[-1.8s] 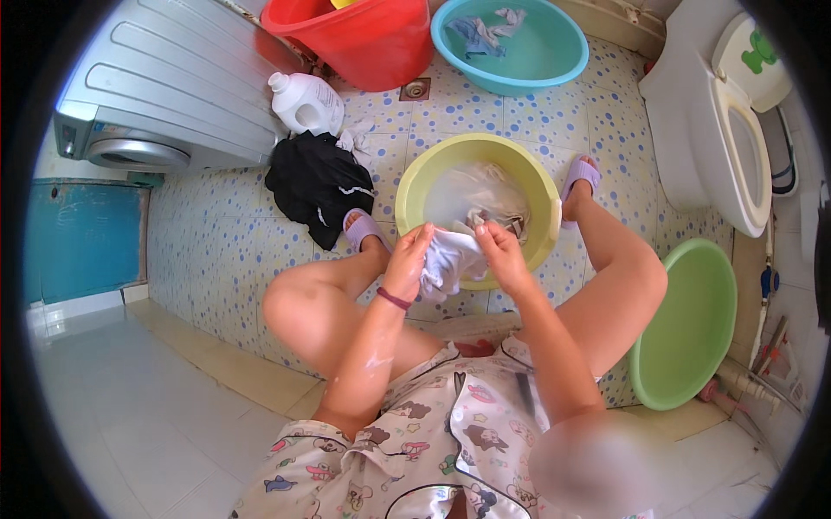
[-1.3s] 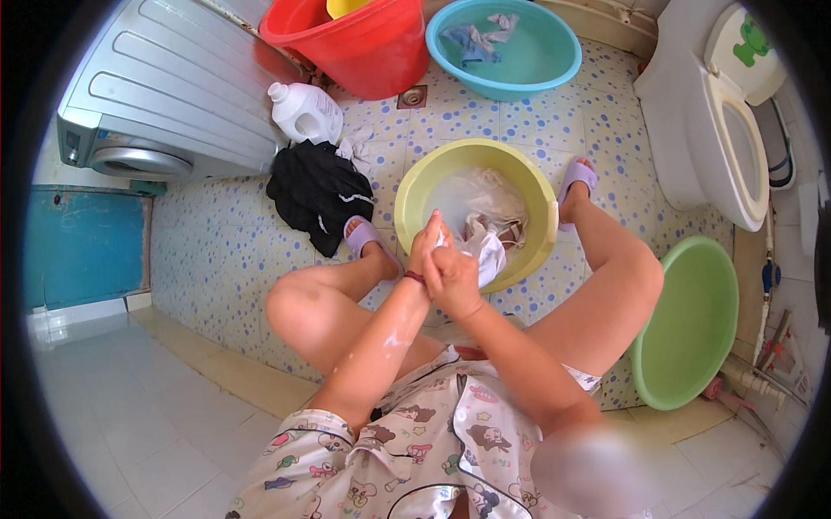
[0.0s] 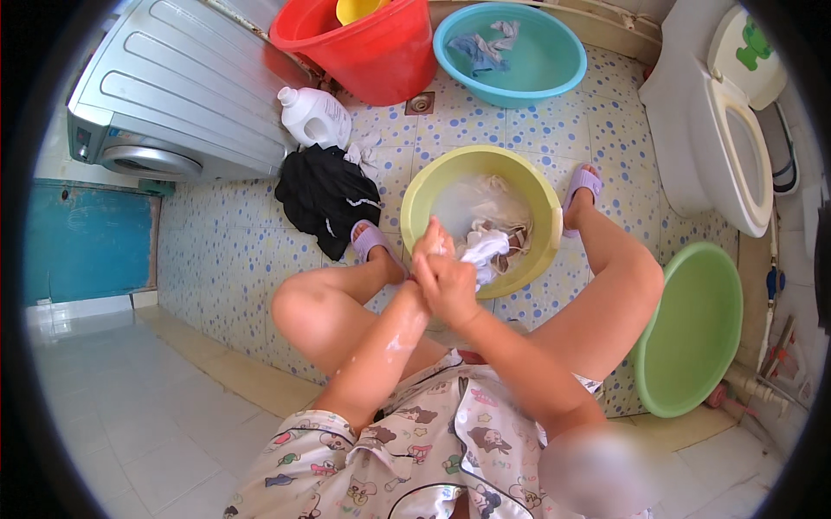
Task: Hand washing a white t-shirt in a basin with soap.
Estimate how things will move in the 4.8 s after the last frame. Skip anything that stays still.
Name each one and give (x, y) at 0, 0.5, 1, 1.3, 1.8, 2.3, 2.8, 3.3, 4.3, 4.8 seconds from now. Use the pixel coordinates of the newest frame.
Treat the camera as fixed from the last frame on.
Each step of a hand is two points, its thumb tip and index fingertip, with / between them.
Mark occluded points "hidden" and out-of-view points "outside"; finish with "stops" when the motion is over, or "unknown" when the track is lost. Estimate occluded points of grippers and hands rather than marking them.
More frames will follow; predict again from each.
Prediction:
white t-shirt: (483, 253) (487, 265) (489, 249) (486, 250) (500, 247) (472, 259) (496, 241) (483, 244) (463, 266) (471, 272)
left hand: (421, 229)/(435, 236) (455, 213)/(479, 219) (433, 220)/(448, 232) (454, 216)/(470, 219) (440, 206)/(457, 217) (453, 215)/(462, 225) (452, 206)/(464, 204) (419, 208)/(430, 223) (454, 214)/(470, 221) (446, 217)/(460, 223)
right hand: (434, 245)/(439, 260) (482, 201)/(482, 200) (432, 248)/(433, 234) (427, 255)/(438, 223) (451, 222)/(453, 220) (474, 198)/(478, 194) (437, 231)/(449, 207) (418, 245)/(419, 241) (454, 215)/(463, 198) (447, 225)/(452, 214)

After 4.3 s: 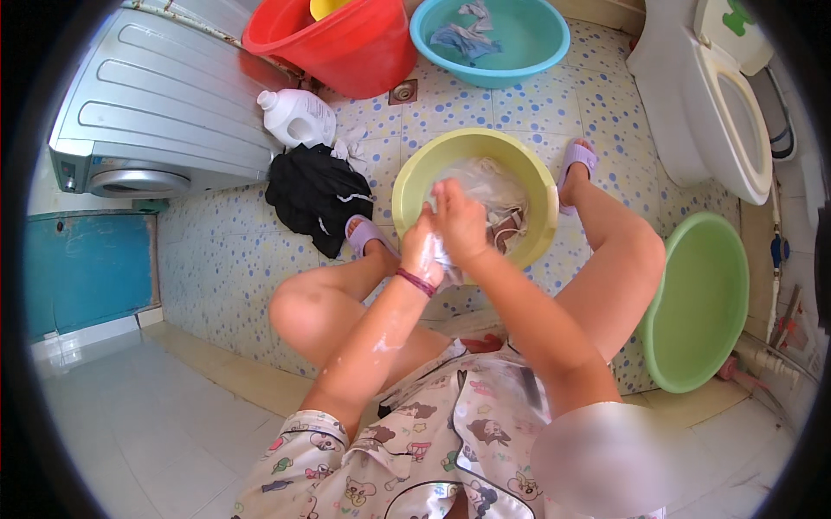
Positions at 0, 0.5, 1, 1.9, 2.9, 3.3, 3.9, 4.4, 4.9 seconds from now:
white t-shirt: (447, 258) (456, 264) (468, 242) (464, 250) (449, 256) (471, 234) (466, 258) (461, 256) (455, 255)
left hand: (431, 205)/(448, 211) (423, 210)/(438, 214) (429, 227)/(439, 221) (432, 227)/(434, 234) (430, 209)/(446, 205) (427, 219)/(439, 236) (469, 240)/(474, 243) (451, 228)/(452, 233) (443, 221)/(439, 226)
right hand: (430, 207)/(438, 188) (423, 218)/(427, 206) (415, 233)/(422, 216) (409, 240)/(414, 231) (426, 213)/(431, 208) (414, 229)/(420, 216) (494, 192)/(484, 206) (478, 220)/(471, 236) (465, 241)/(460, 252)

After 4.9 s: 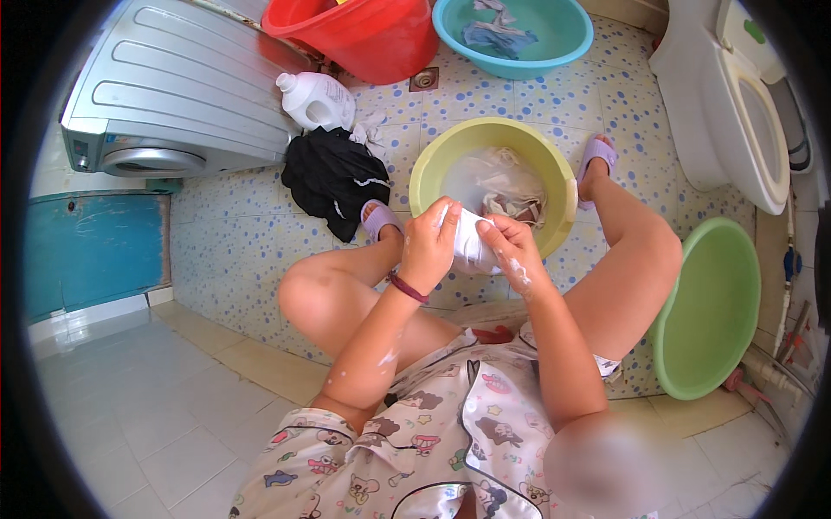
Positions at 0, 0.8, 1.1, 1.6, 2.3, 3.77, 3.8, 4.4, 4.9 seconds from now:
white t-shirt: (470, 241) (471, 240) (473, 243) (469, 243) (462, 240) (472, 223) (469, 224) (480, 229) (486, 228)
left hand: (460, 206)/(455, 211) (462, 204)/(458, 214) (461, 205)/(458, 214) (451, 208)/(455, 217) (432, 195)/(444, 210) (428, 185)/(445, 201) (420, 189)/(438, 203) (427, 194)/(443, 209) (441, 191)/(455, 212)
right hand: (481, 227)/(475, 239) (477, 245)/(471, 237) (488, 235)/(478, 235) (476, 249)/(468, 242) (485, 234)/(484, 235) (433, 214)/(443, 228) (421, 226)/(433, 239) (425, 231)/(434, 243) (440, 223)/(441, 235)

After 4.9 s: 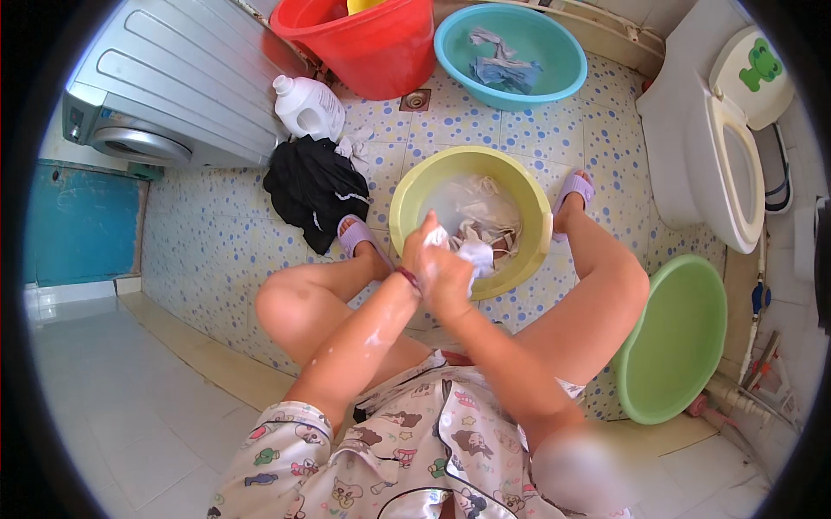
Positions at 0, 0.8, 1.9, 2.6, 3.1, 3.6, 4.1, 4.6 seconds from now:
white t-shirt: (469, 254) (473, 249) (489, 260) (456, 263) (453, 257) (488, 227) (454, 253) (464, 257)
left hand: (428, 214)/(440, 236) (434, 206)/(451, 222) (425, 206)/(436, 222) (434, 213)/(448, 231) (438, 222)/(443, 226) (447, 229)/(457, 226) (449, 232)/(462, 231) (463, 248)/(466, 242)
right hand: (425, 246)/(425, 257) (432, 236)/(436, 255) (445, 225)/(448, 242) (479, 222)/(477, 240) (478, 237)/(480, 245) (435, 276)/(432, 255) (476, 225)/(464, 228) (487, 223)/(481, 230)

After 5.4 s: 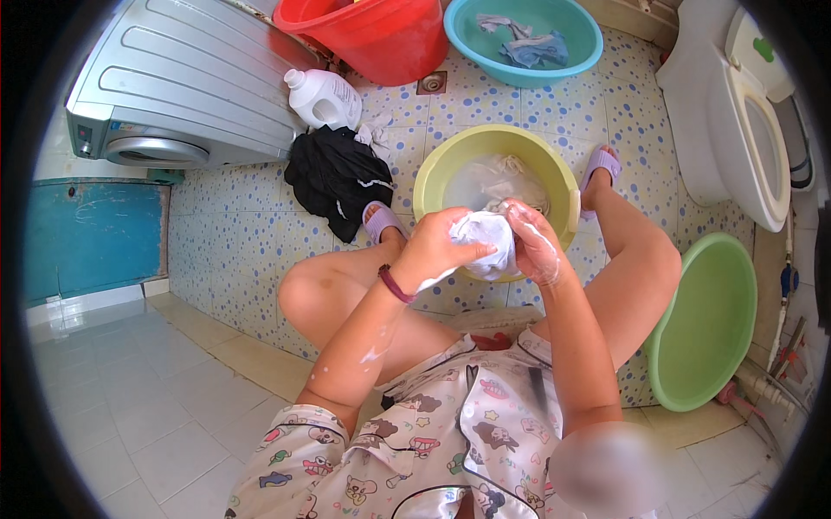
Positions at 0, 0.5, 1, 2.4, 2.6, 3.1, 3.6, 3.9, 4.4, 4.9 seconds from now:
white t-shirt: (484, 241) (468, 231) (498, 213) (498, 212) (486, 211) (478, 219) (489, 235) (477, 233) (501, 240) (464, 237)
left hand: (479, 240)/(483, 232) (435, 194)/(457, 199) (454, 203)/(472, 203) (426, 219)/(430, 219) (411, 206)/(429, 201) (414, 181)/(436, 176) (463, 183)/(476, 201) (454, 187)/(461, 200) (449, 190)/(458, 202) (440, 198)/(454, 198)
right hand: (509, 208)/(503, 213) (489, 210)/(484, 223) (463, 200)/(473, 214) (563, 149)/(548, 150) (560, 150)/(544, 154) (514, 201)/(508, 201) (476, 202)/(485, 214) (467, 198)/(473, 211) (447, 224)/(455, 236) (473, 191)/(479, 204)

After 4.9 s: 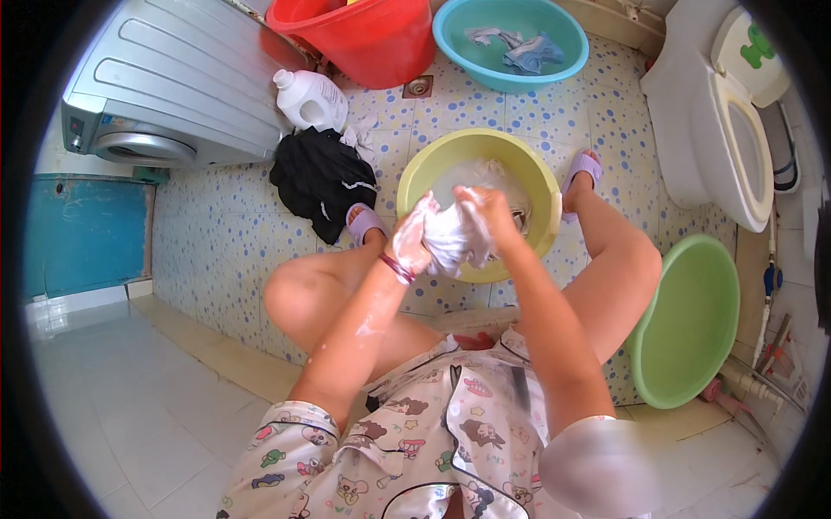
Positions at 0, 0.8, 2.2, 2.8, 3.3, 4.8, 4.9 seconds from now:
white t-shirt: (449, 237) (468, 231) (486, 199) (443, 190) (432, 198) (477, 144) (479, 148)
left hand: (427, 199)/(441, 199) (464, 216)/(458, 213) (475, 205)/(475, 198) (393, 162)/(429, 154) (387, 164)/(426, 161) (368, 126)/(372, 128) (364, 125)/(368, 127)
right hand: (460, 192)/(464, 205) (475, 192)/(468, 198) (466, 235)/(469, 198) (426, 264)/(433, 253) (489, 192)/(493, 184) (599, 106)/(571, 82) (602, 112)/(577, 86)

